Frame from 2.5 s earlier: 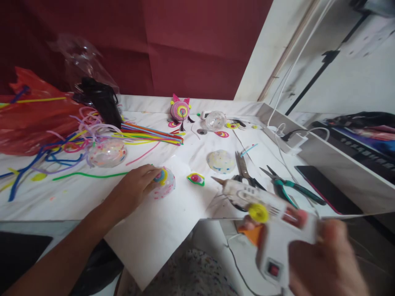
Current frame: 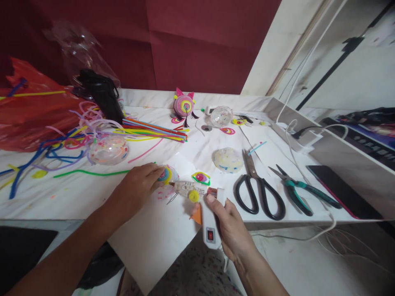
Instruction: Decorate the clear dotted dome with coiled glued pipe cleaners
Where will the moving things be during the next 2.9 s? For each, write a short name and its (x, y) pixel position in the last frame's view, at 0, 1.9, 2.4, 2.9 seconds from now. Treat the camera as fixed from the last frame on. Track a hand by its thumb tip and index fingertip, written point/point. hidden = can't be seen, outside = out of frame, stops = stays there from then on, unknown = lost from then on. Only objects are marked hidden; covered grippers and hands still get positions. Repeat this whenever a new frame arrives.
white hot glue gun: (206, 201) (273, 204) (262, 179) (254, 182)
right hand: (205, 193)/(202, 196) (289, 210)/(272, 194) (262, 195)/(258, 182) (245, 194)/(252, 182)

